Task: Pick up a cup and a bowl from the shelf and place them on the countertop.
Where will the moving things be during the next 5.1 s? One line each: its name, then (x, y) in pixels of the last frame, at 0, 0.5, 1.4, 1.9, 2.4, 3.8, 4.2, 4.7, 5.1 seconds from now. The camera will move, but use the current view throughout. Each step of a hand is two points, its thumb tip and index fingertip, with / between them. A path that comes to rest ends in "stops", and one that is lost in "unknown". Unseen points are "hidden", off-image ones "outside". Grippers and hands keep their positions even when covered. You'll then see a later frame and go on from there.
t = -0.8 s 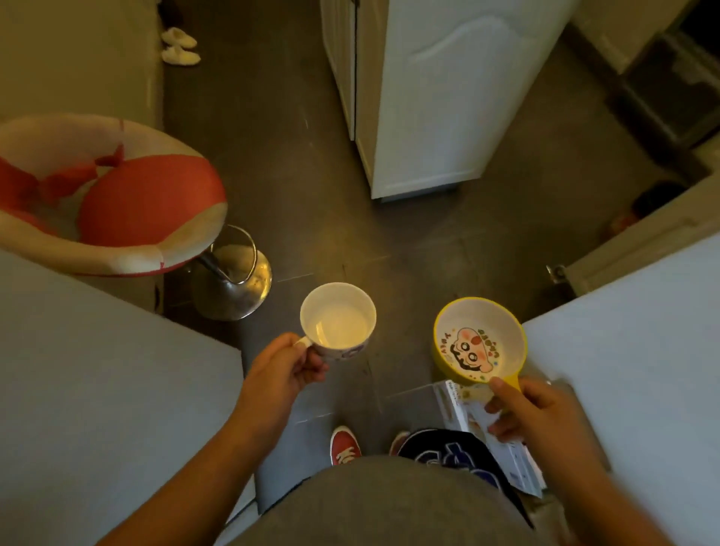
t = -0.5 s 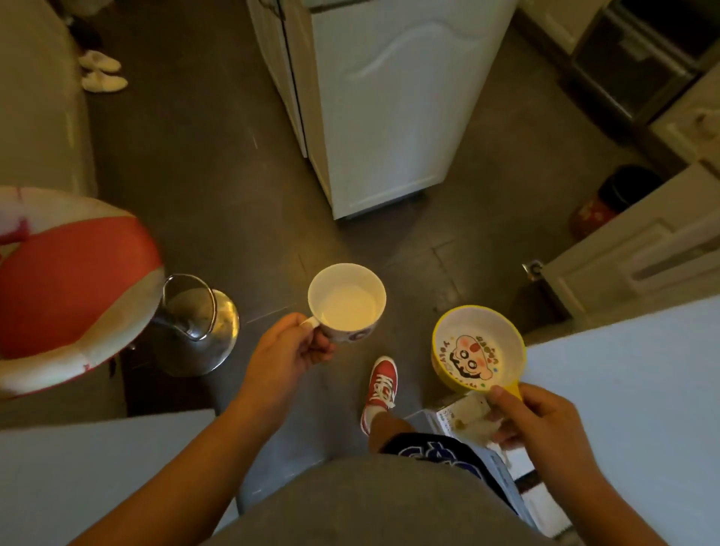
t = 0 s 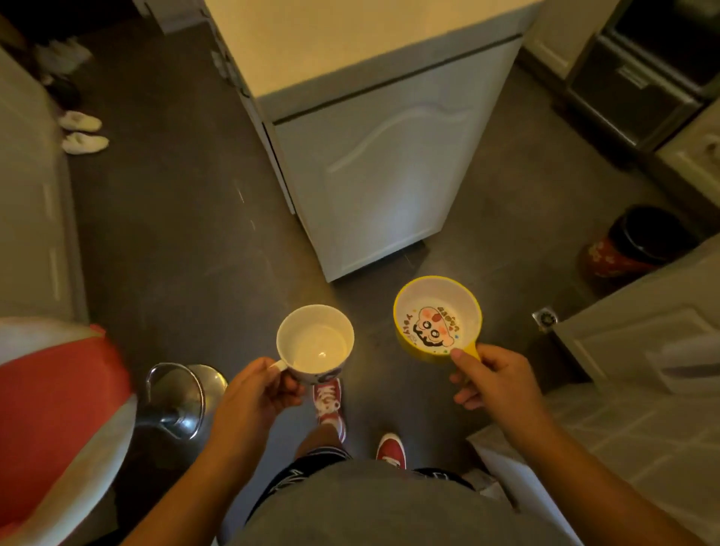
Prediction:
white mug with handle: (315, 342) (401, 164) (601, 92) (657, 18) outside outside outside outside outside
yellow cartoon bowl with handle: (438, 317) (497, 213) (704, 102) outside outside outside outside outside outside
left hand: (270, 366)/(288, 385) (365, 170)/(367, 177) (566, 91)/(580, 99) (620, 26)/(643, 14) outside outside outside outside outside
right hand: (452, 352)/(451, 367) (497, 239)/(492, 248) (704, 122)/(698, 130) outside outside outside outside outside outside

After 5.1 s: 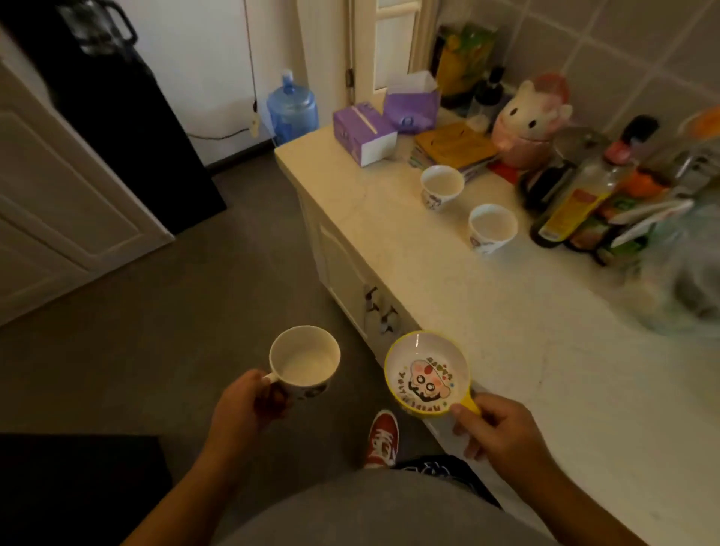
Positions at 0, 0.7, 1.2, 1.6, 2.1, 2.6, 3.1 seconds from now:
white mug with handle: (305, 360) (356, 211) (382, 204) (394, 208) (398, 216) stops
yellow cartoon bowl with handle: (428, 373) (432, 244) (428, 238) (434, 244) (443, 245) (442, 251) (444, 251)
left hand: (267, 384)/(269, 397) (324, 217)/(329, 221) (359, 193)/(355, 199) (375, 196)/(366, 198) (375, 203)/(371, 208) (371, 205)/(378, 190) (359, 216)/(377, 187)
right hand: (452, 407)/(457, 429) (441, 269)/(440, 283) (422, 262)/(410, 274) (423, 266)/(409, 277) (434, 268)/(422, 276) (435, 274)/(423, 283) (427, 275)/(427, 282)

